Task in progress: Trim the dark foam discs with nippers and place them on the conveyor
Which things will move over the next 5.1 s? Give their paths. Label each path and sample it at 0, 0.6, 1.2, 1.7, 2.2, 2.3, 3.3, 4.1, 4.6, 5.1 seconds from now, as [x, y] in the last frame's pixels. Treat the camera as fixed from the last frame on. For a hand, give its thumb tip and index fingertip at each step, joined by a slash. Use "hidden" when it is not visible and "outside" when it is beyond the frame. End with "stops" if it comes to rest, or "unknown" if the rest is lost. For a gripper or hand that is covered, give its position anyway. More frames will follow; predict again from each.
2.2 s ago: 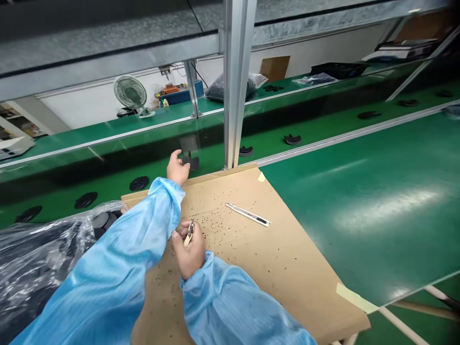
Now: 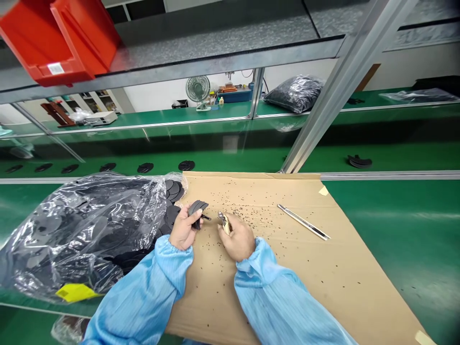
nippers with cream handles: [225, 223] [219, 227] [214, 232] [213, 233] [223, 224] [224, 223] [172, 213] [165, 214] [224, 222] [224, 224]
curved black plastic part: [198, 213] [200, 213] [200, 221] [201, 224] [192, 218] [192, 218] hidden hidden [202, 209] [193, 206]
left hand: [203, 210]/[196, 204] [199, 207]/[197, 203] [204, 210]/[204, 208] stops
right hand: [221, 225]/[218, 219] [217, 231]/[213, 222] [213, 237]/[209, 227] [217, 240]/[213, 233] [219, 227]/[217, 218] [219, 226]/[217, 217] [181, 218]/[174, 215] [173, 218]/[169, 216] [215, 217]/[214, 216] [215, 221]/[213, 218]

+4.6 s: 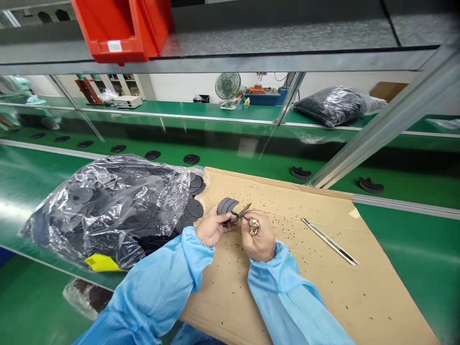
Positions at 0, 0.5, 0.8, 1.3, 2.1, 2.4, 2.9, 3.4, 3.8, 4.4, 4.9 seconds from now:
nippers with cream handles: [254, 226] [253, 229] [255, 222] [253, 220] [256, 218] [255, 219] [250, 229] [244, 230] [256, 226] [257, 222] [260, 222]
curved black plastic part: [227, 208] [220, 203] [224, 209] [225, 211] [227, 213] [226, 212] [233, 217] [234, 217] [225, 211] [233, 222] [228, 218]
dark foam disc: [242, 212] [235, 213] [240, 214] [239, 214] [242, 217] [239, 215] [237, 216] [237, 213] [234, 219] [241, 224] [237, 219]
left hand: [233, 213]/[230, 207] [233, 212]/[226, 199] [234, 213]/[229, 201] [235, 215]/[233, 208] [237, 218]/[237, 210] [235, 214]/[233, 208] [233, 211]/[237, 211] [234, 214]/[235, 209] [234, 218]/[225, 209] [230, 224]/[233, 222] [234, 222]/[225, 216]

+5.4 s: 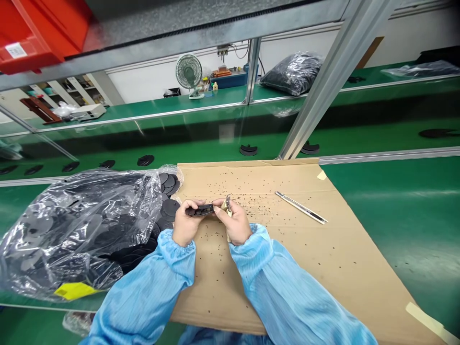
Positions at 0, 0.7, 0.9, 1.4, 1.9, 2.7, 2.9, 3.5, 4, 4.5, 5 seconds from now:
nippers with cream handles: [228, 208] [229, 207] [228, 206] [228, 206] [228, 205] [228, 205] [228, 205] [228, 205] [224, 210] [222, 211] [237, 203]
curved black plastic part: [198, 210] [204, 215] [205, 215] [207, 216] [207, 215] [207, 216] [207, 216] [206, 216] [197, 209] [197, 211] [186, 189]
dark foam disc: [206, 209] [212, 215] [213, 215] [214, 215] [214, 215] [213, 215] [214, 215] [213, 215] [204, 211] [204, 212] [198, 187]
left hand: [207, 213]/[196, 209] [197, 216]/[201, 212] [197, 217]/[202, 213] [198, 217]/[203, 213] [198, 218]/[203, 214] [198, 218]/[203, 213] [198, 218]/[203, 213] [198, 217]/[203, 212] [208, 213]/[194, 209] [205, 213]/[194, 210] [193, 189]/[189, 184]
right hand: [213, 208]/[214, 204] [218, 210]/[218, 203] [218, 211]/[219, 203] [220, 210]/[220, 203] [220, 209]/[220, 202] [218, 210]/[219, 202] [217, 209]/[219, 202] [217, 210]/[218, 202] [212, 215]/[211, 208] [211, 216]/[210, 208] [224, 201]/[224, 198]

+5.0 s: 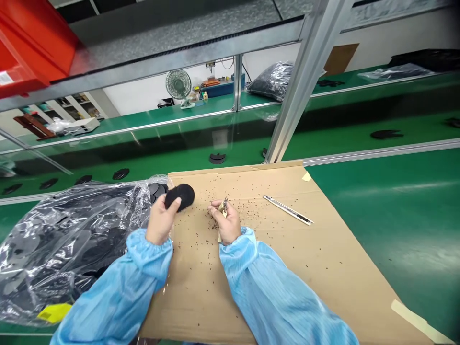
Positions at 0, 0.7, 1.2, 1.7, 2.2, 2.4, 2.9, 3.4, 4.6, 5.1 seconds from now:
nippers with cream handles: [224, 209] [227, 206] [224, 207] [213, 215] [200, 222] [198, 223] [199, 224] stops
curved black plastic part: [178, 197] [159, 166] stops
curved black plastic part: [217, 158] [216, 156] [218, 152] [167, 218] [161, 219] [160, 220] [161, 221] [160, 220] [163, 214] [164, 212]
left hand: [180, 198]/[177, 193] [214, 159]/[205, 154] [213, 156]/[212, 147] [176, 205]/[177, 201] [179, 213]/[178, 207] [179, 213]/[178, 207] [180, 214]/[179, 207] [179, 212]/[177, 207] [177, 212]/[175, 204] [175, 210]/[175, 206]
right hand: [211, 208]/[212, 205] [214, 205]/[215, 204] [212, 209]/[214, 202] [196, 220]/[207, 203] [195, 225]/[195, 208] [195, 227]/[194, 211] [200, 227]/[195, 213] [204, 227]/[198, 215] [194, 232]/[192, 220] [195, 233]/[191, 219]

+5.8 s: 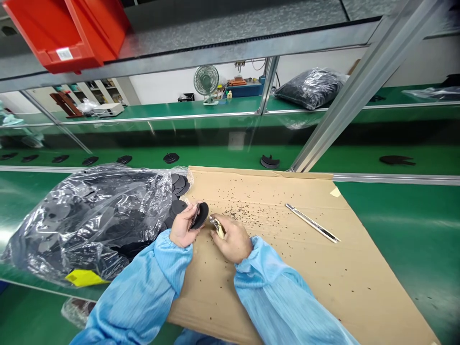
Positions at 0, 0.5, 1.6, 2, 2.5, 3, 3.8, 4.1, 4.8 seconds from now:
nippers with cream handles: [217, 226] [214, 229] [211, 232] [210, 232] [210, 233] [229, 217] [230, 219] [227, 220] [224, 220]
curved black plastic part: [200, 215] [197, 217] [196, 220] [198, 222] [198, 222] [204, 206] stops
left hand: [200, 206]/[200, 202] [199, 204]/[201, 207] [202, 210]/[203, 208] [204, 209]/[204, 208] [205, 211]/[205, 209] [205, 207]/[204, 201] [205, 209]/[203, 210] stops
right hand: [215, 232]/[209, 220] [214, 233]/[208, 219] [212, 238]/[206, 223] [213, 239]/[206, 226] [216, 240]/[207, 228] [225, 219]/[223, 209] [225, 220]/[224, 209] [223, 222]/[221, 211] [221, 224]/[218, 213]

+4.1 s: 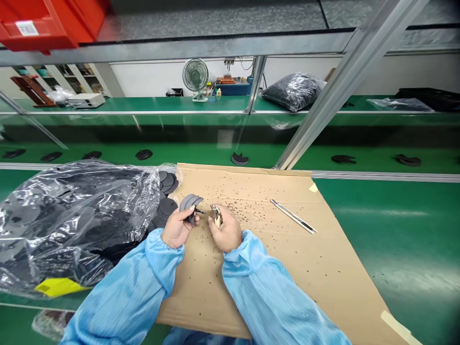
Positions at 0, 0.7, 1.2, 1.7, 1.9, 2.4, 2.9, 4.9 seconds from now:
nippers with cream handles: [216, 217] [214, 216] [214, 217] [213, 217] [213, 217] [212, 218] [212, 218] [161, 203]
right hand: [212, 218]/[210, 208] [210, 220]/[207, 210] [210, 221]/[207, 210] [209, 222]/[206, 211] [209, 222]/[206, 212] [209, 222]/[205, 212] [208, 222]/[205, 213] [171, 210]/[167, 207]

